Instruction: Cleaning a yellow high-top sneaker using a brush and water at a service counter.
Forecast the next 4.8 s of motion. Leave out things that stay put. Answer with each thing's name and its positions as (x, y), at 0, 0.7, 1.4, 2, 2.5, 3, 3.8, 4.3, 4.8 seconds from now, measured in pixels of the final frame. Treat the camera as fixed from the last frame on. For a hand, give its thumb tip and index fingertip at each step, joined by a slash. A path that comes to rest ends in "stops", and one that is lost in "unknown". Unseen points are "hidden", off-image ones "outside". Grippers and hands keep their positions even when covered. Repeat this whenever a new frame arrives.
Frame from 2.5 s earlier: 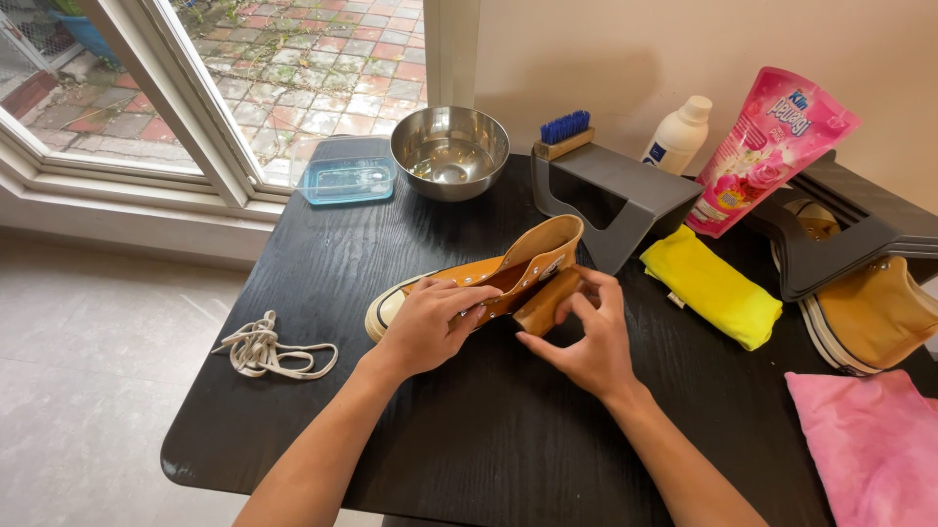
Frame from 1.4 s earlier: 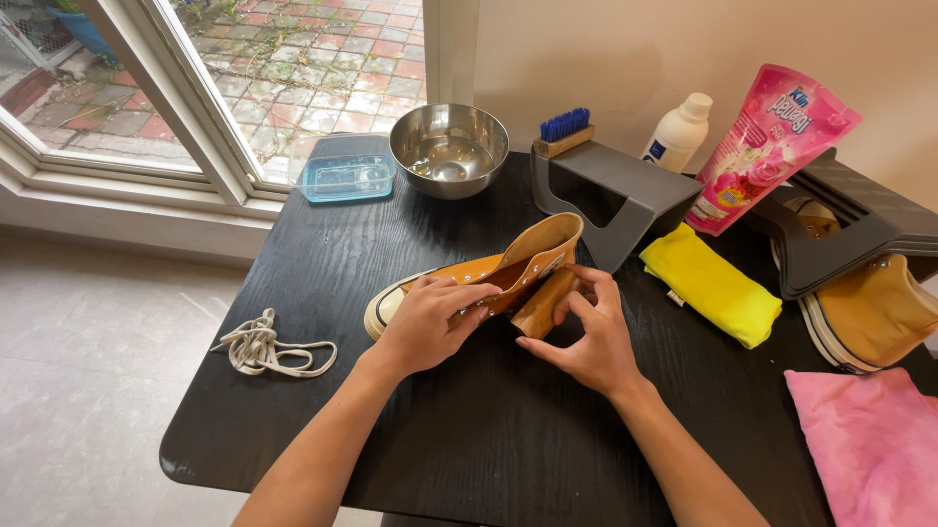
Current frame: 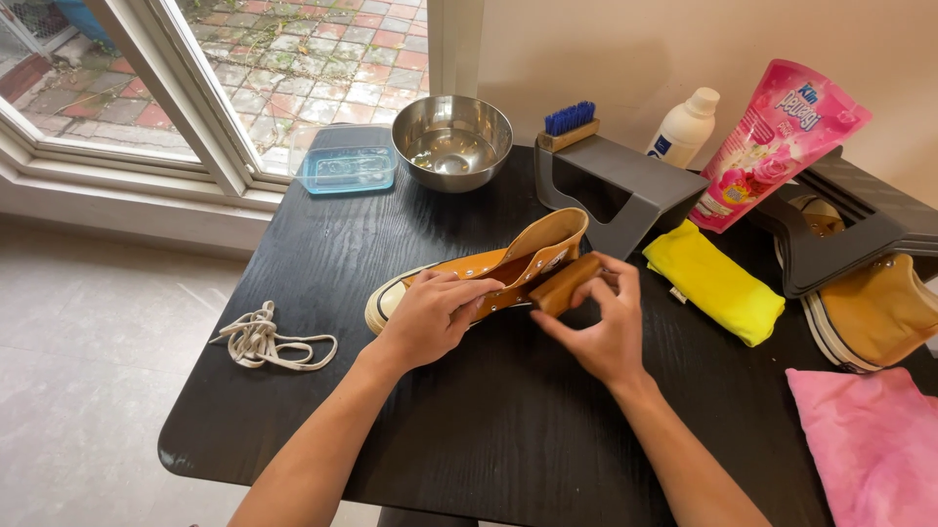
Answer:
wooden brush with brown bristles: (564, 284) (540, 286) (548, 277) (584, 265) (566, 277) (524, 297) (491, 323) (517, 305) (528, 295)
left hand: (479, 301)/(498, 286) (476, 291)/(497, 275) (479, 271)/(504, 266) (478, 284)/(499, 272) (476, 276)/(498, 270) (474, 270)/(493, 269) (445, 252)/(476, 264) (447, 254)/(478, 264) (463, 266)/(488, 275)
right hand: (536, 313)/(580, 306) (511, 324)/(557, 312) (518, 312)/(565, 305) (553, 291)/(598, 293) (535, 307)/(581, 304) (497, 334)/(544, 322) (471, 365)/(515, 345) (492, 345)/(539, 326) (503, 333)/(549, 319)

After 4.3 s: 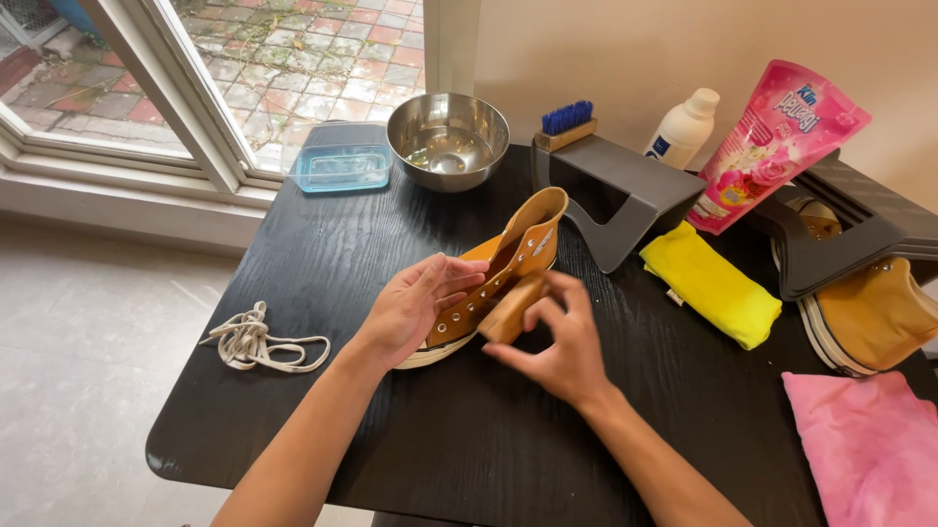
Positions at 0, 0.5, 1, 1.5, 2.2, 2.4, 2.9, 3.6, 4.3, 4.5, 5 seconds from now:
wooden brush with brown bristles: (513, 307) (524, 297) (535, 291) (534, 295) (555, 280) (536, 295) (551, 287) (571, 279) (544, 293) (555, 285) (564, 280)
left hand: (442, 255)/(474, 266) (459, 268)/(484, 278) (471, 282)/(488, 283) (481, 298)/(498, 291) (485, 302)/(496, 293) (481, 301)/(490, 296) (481, 303)/(484, 297) stops
right hand: (488, 348)/(535, 329) (499, 336)/(546, 322) (509, 328)/(554, 317) (515, 335)/(553, 319) (524, 314)/(570, 309) (516, 336)/(559, 320) (525, 325)/(572, 314) (539, 309)/(591, 313) (520, 331)/(569, 320) (527, 322)/(576, 315) (533, 311)/(585, 315)

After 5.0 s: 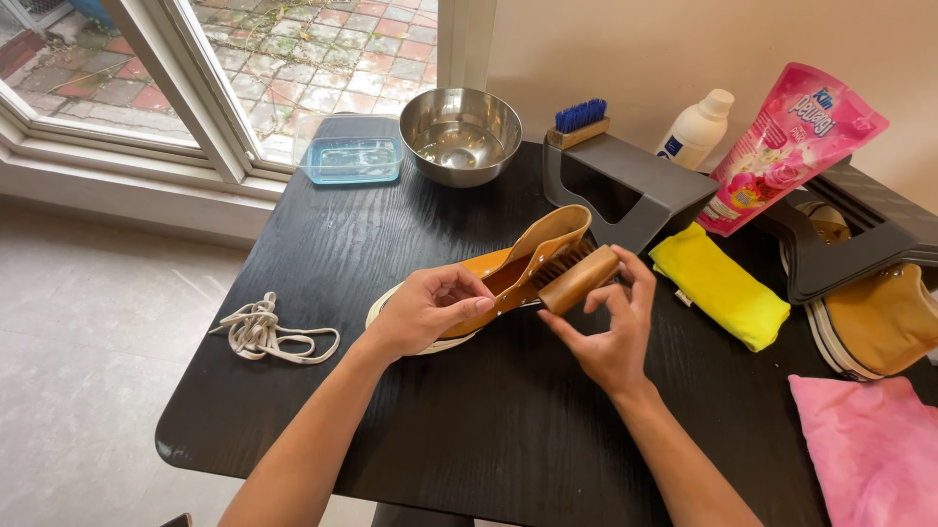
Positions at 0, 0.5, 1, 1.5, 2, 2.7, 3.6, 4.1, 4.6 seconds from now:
wooden brush with brown bristles: (576, 278) (577, 278) (555, 288) (552, 289) (550, 289) (555, 287) (553, 291) (532, 302) (539, 296)
right hand: (544, 309)/(596, 314) (542, 310)/(594, 315) (523, 329)/(571, 329) (526, 333)/(571, 328) (524, 333)/(569, 327) (526, 328)/(572, 321) (525, 336)/(569, 322) (512, 346)/(552, 335) (516, 337)/(563, 331)

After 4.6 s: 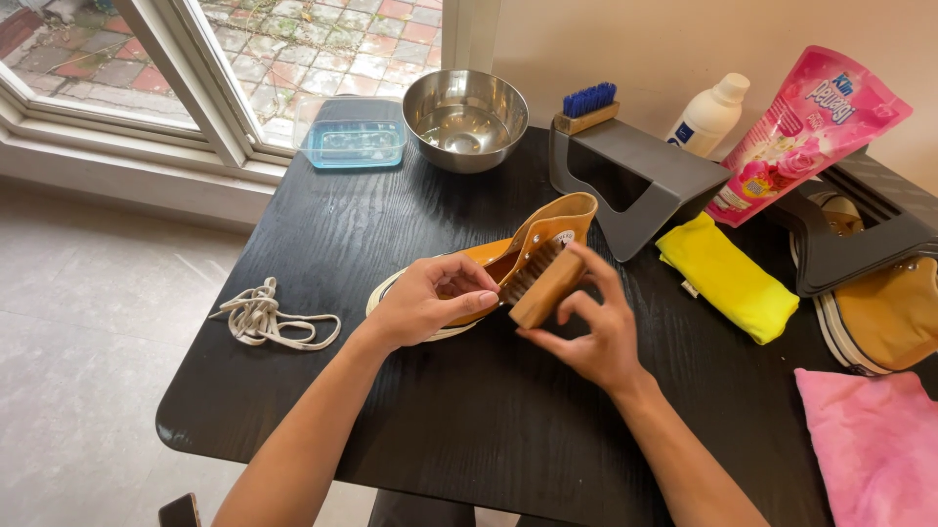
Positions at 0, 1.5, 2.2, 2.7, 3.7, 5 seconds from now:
wooden brush with brown bristles: (544, 285) (557, 278) (587, 261) (593, 256) (586, 261) (558, 276)
right hand: (519, 327)/(567, 322) (528, 319)/(572, 313) (551, 296)/(598, 305) (553, 291)/(600, 302) (547, 297)/(595, 304) (529, 318)/(570, 313)

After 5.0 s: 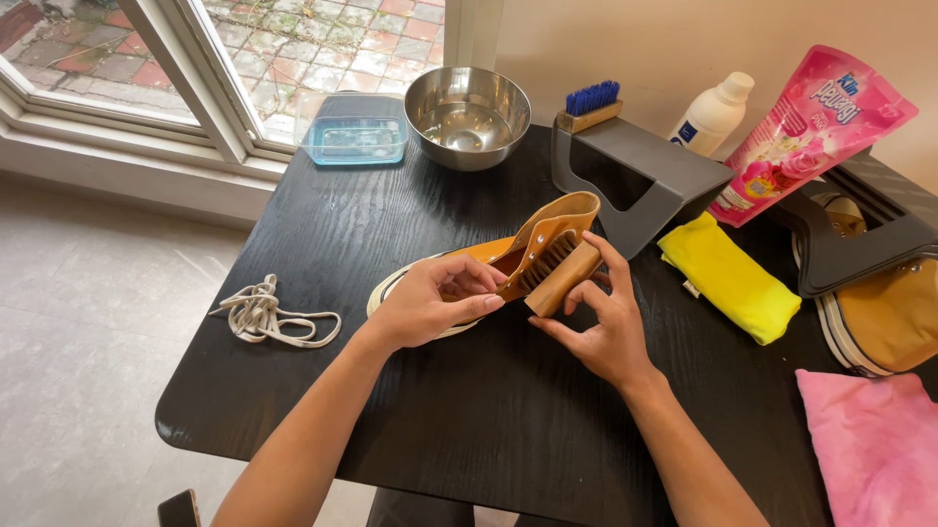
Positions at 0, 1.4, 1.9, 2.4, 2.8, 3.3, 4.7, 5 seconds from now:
wooden brush with brown bristles: (560, 275) (562, 277) (582, 263) (583, 263) (568, 273) (550, 285) (584, 260) (556, 279)
left hand: (502, 307)/(496, 293) (500, 306)/(495, 296) (500, 306)/(495, 295) (500, 306)/(495, 296) (499, 306)/(494, 296) (499, 307)/(494, 295) (505, 328)/(494, 314) (505, 338)/(492, 319)
right hand: (531, 317)/(572, 313) (530, 316)/(575, 316) (545, 297)/(589, 306) (547, 302)/(593, 303) (536, 313)/(580, 310) (530, 330)/(567, 323) (558, 306)/(602, 301) (543, 329)/(577, 316)

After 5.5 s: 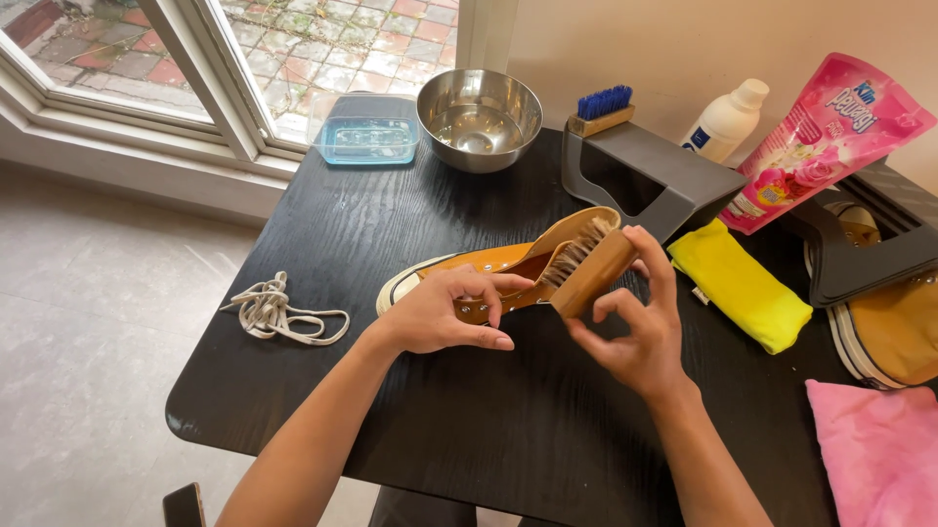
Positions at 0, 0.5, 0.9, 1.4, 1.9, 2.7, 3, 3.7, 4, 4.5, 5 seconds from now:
wooden brush with brown bristles: (589, 269) (562, 298) (555, 301) (558, 300) (582, 280) (578, 284) (562, 299) (566, 292) (566, 292) (563, 296) (558, 298)
right hand: (566, 312)/(603, 318) (553, 346)/(586, 341) (550, 349)/(578, 341) (551, 344)/(581, 340) (565, 324)/(595, 323) (561, 325)/(594, 323) (554, 346)/(581, 338) (553, 336)/(583, 331) (554, 337)/(584, 331) (548, 339)/(580, 331) (547, 343)/(575, 335)

